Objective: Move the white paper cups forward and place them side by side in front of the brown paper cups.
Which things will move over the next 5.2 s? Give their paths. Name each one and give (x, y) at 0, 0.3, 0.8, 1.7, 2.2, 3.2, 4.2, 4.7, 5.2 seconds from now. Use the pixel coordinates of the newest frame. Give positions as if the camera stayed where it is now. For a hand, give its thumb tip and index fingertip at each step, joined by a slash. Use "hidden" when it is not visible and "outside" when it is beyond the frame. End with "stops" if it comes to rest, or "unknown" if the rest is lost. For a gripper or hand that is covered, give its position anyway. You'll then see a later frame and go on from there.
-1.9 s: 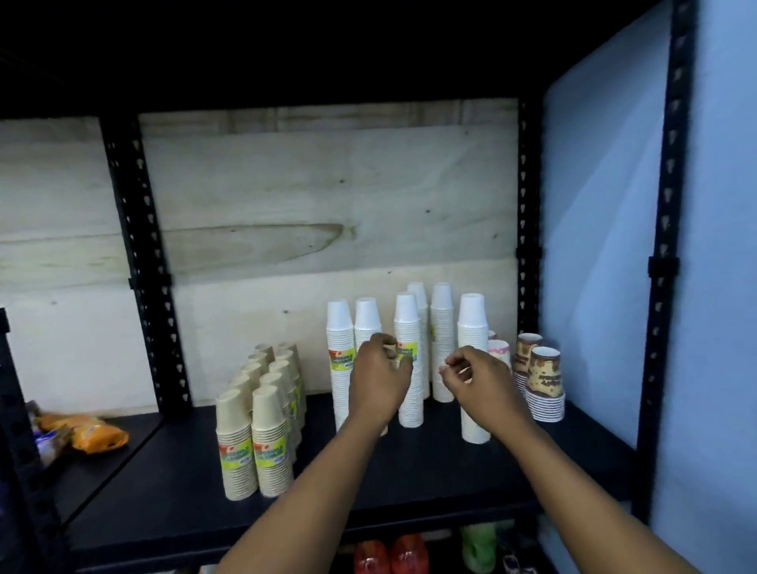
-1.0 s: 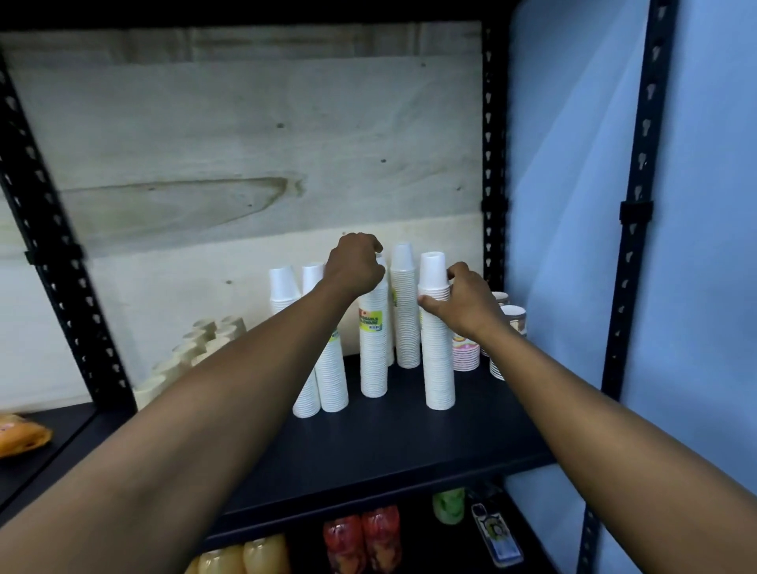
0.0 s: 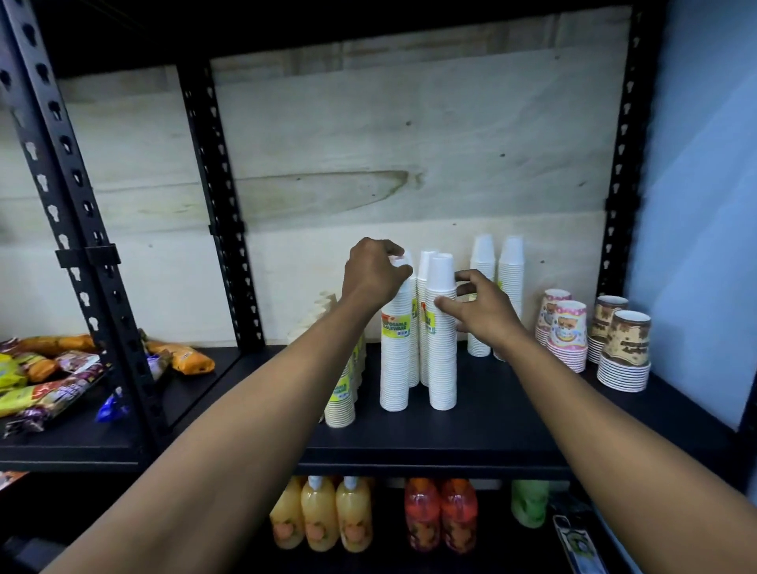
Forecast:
tall white paper cup stack: (481, 284) (481, 284) (481, 284) (481, 284) (481, 284) (481, 284) (483, 291) (493, 292) (482, 333)
tall white paper cup stack: (511, 286) (511, 286) (511, 286) (511, 286) (511, 286) (511, 286) (512, 294) (522, 295) (527, 337)
left hand: (405, 267)/(400, 253) (407, 274)/(392, 247) (424, 387)/(381, 356) (416, 386)/(395, 357) (415, 386)/(394, 357) (485, 411)/(478, 406) (488, 306)/(458, 291) (498, 311)/(489, 306) (492, 356)/(480, 342)
right hand: (436, 299)/(449, 278) (435, 308)/(452, 291) (423, 384)/(453, 368) (431, 385)/(446, 362) (430, 383)/(444, 361) (497, 410)/(507, 401) (503, 302)/(521, 288) (517, 300)/(531, 287) (521, 342)/(533, 320)

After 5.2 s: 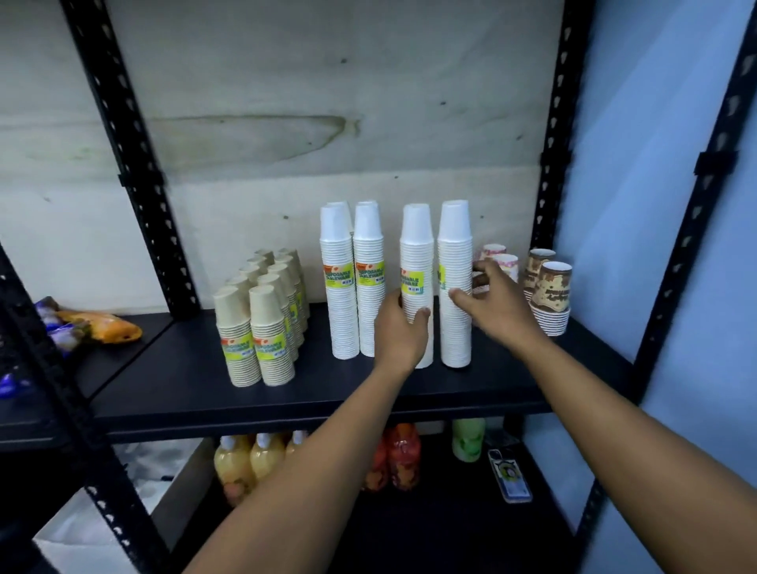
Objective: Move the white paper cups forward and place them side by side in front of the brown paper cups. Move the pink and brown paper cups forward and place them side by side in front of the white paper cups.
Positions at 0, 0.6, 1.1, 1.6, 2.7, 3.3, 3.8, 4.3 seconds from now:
tall white paper cup stack: (416, 284) (343, 284) (337, 293) stops
tall white paper cup stack: (455, 284) (386, 291) (370, 295) stops
left hand: (426, 306)/(416, 293) (352, 305)/(340, 293) (348, 315)/(329, 298) (346, 362)/(332, 338) (345, 363)/(329, 329) (344, 372)/(334, 368) (476, 301)/(468, 287) (481, 243)/(472, 237)
right hand: (452, 291)/(465, 270) (378, 296)/(397, 274) (362, 308)/(384, 284) (361, 356)/(386, 338) (368, 357)/(385, 339) (381, 348)/(388, 344) (484, 314)/(487, 310) (508, 271)/(514, 252)

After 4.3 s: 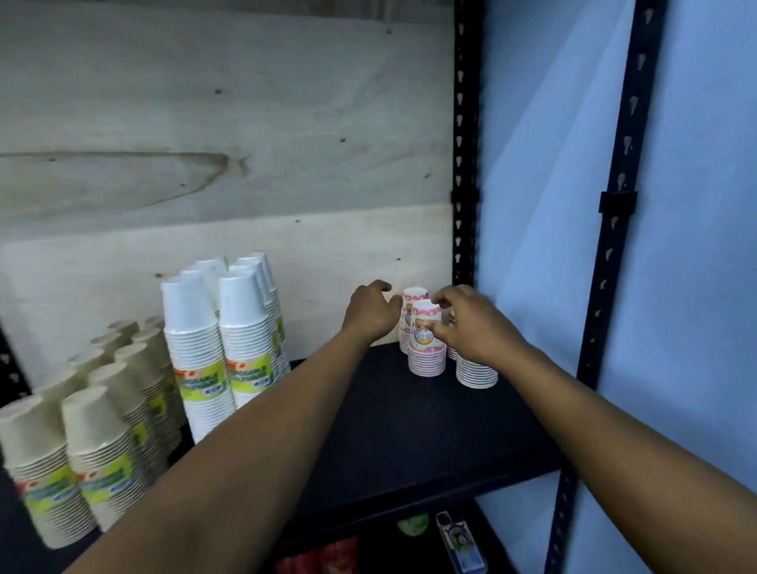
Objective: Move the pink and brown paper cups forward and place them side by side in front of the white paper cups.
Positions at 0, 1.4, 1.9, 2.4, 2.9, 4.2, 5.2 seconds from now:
pink paper cup stack: (410, 317) (383, 341) (372, 392) (370, 394) (367, 393) (354, 384) (370, 401)
pink paper cup stack: (427, 338) (421, 347) (418, 390) (420, 396) (421, 391) (402, 378) (409, 374)
left hand: (398, 293)/(388, 285) (391, 320)/(371, 307) (388, 370)/(363, 348) (387, 403)/(346, 361) (387, 435)/(353, 392) (372, 419)/(337, 390) (424, 413)/(395, 384)
right hand: (429, 325)/(434, 302) (408, 329)/(418, 293) (407, 372)/(416, 343) (413, 408)/(425, 353) (417, 438)/(438, 388) (404, 416)/(420, 384) (470, 401)/(481, 359)

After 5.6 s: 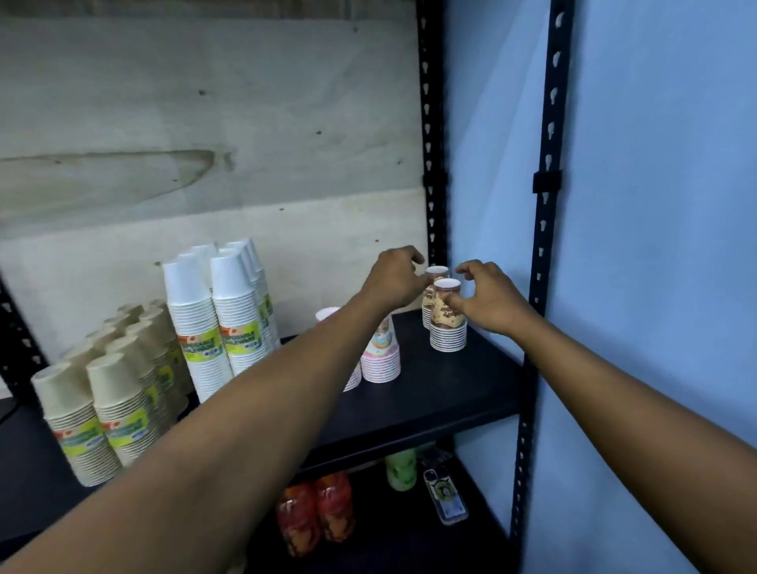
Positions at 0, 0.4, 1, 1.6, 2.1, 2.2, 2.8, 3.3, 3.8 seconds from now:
brown patterned paper cup stack: (433, 296) (433, 295) (430, 283) (400, 281) (361, 365) (359, 375) (358, 374) (347, 375) (346, 371)
brown patterned paper cup stack: (447, 315) (448, 315) (450, 303) (467, 318) (413, 359) (409, 362) (408, 362) (395, 362) (393, 361)
left hand: (432, 277)/(419, 264) (439, 270)/(429, 255) (443, 264)/(431, 251) (405, 253)/(388, 229) (371, 346)/(352, 315) (369, 354)/(349, 324) (393, 409)/(327, 382) (360, 410)/(319, 385) (356, 411)/(319, 379)
right hand: (446, 299)/(457, 273) (435, 294)/(451, 271) (443, 285)/(456, 264) (461, 294)/(472, 268) (405, 345)/(413, 318) (399, 348)/(408, 320) (403, 410)/(420, 356) (386, 404)/(409, 356) (388, 405)/(407, 359)

